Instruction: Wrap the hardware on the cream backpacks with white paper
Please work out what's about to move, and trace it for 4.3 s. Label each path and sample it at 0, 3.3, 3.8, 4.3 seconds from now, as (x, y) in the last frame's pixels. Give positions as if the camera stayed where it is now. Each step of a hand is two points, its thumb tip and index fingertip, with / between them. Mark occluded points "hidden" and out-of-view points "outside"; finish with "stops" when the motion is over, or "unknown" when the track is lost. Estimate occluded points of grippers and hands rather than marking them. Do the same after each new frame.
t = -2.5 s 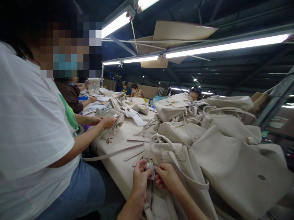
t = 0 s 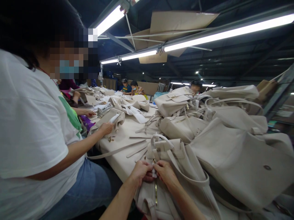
cream backpack with gold zipper: (174, 180) (180, 178) (176, 178) (176, 178)
small white wrapping paper: (154, 172) hidden (152, 161) (153, 164)
left hand: (154, 164)/(154, 168) (155, 163)/(154, 167) (158, 162)/(153, 168) (154, 165)/(149, 159)
right hand: (154, 166)/(155, 169) (139, 168)/(144, 172) (155, 163)/(159, 164) (156, 165)/(157, 167)

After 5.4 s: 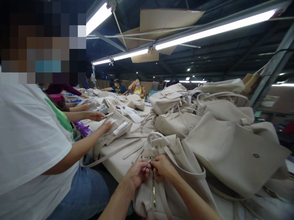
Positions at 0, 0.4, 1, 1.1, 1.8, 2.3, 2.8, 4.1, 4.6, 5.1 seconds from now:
cream backpack with gold zipper: (174, 179) (173, 179) (172, 178) (171, 178) (172, 179) (171, 178) (172, 176) (147, 135) hidden hidden
small white wrapping paper: (149, 164) (149, 164) (150, 167) (150, 168) (151, 171) hidden hidden hidden hidden hidden
left hand: (149, 164)/(149, 161) (149, 161)/(149, 160) (150, 162)/(145, 159) (146, 161)/(146, 161) (152, 169)/(154, 165) (152, 168)/(150, 167) (151, 169)/(155, 173) (131, 120)/(132, 121) (153, 133)/(153, 132) (164, 158)/(166, 161)

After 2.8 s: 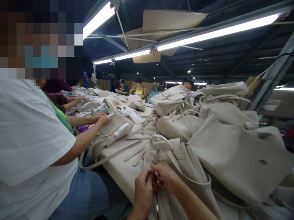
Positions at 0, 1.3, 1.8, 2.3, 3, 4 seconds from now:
cream backpack with gold zipper: (175, 182) (151, 138) hidden hidden hidden hidden
cream backpack with buckle flap: (239, 158) (239, 158) (239, 158) (239, 158) (221, 157) (199, 186)
left hand: (154, 174)/(158, 177) (134, 122)/(135, 123) (155, 135)/(155, 134) (167, 161)/(168, 165) (167, 159)/(168, 162) (185, 180)/(188, 179)

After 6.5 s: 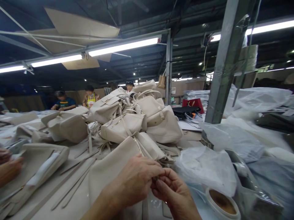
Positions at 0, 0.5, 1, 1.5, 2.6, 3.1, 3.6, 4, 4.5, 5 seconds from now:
cream backpack with buckle flap: (120, 177) (126, 178) (123, 176) (122, 176) (119, 174) (117, 173) (116, 176) (113, 185) (118, 185) (113, 192)
left hand: (150, 177)/(165, 181) (162, 178)/(165, 183) (158, 177)/(158, 181) (158, 180)/(158, 183) (156, 179)/(158, 182) (148, 181)/(146, 191) unknown
right hand: (157, 180)/(158, 176) (170, 180)/(171, 184) (175, 179)/(167, 182) (170, 181)/(165, 186) (169, 205)/outside unknown

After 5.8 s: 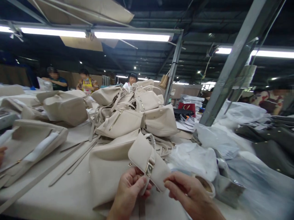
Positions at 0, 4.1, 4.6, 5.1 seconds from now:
cream backpack with buckle flap: (124, 171) (123, 167) (131, 157) (138, 147)
left hand: (149, 175)/(148, 174) (123, 168)/(120, 169) unknown
right hand: (168, 182)/(167, 190) (164, 175)/(161, 177) unknown

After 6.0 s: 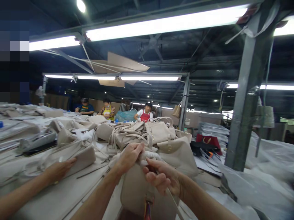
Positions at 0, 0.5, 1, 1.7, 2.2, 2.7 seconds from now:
cream backpack with buckle flap: (147, 193) (150, 199) (149, 208) (146, 214) (147, 201) (150, 198)
left hand: (145, 145)/(143, 155) (153, 151)/(150, 159) (149, 148)/(150, 150) (153, 146)/(155, 144) (146, 144)/(144, 148) (156, 143)/(156, 146)
right hand: (144, 158)/(147, 171) (148, 157)/(148, 170) (147, 171)/(148, 183) (152, 185)/(155, 189) (153, 181)/(152, 181) (156, 179)/(157, 183)

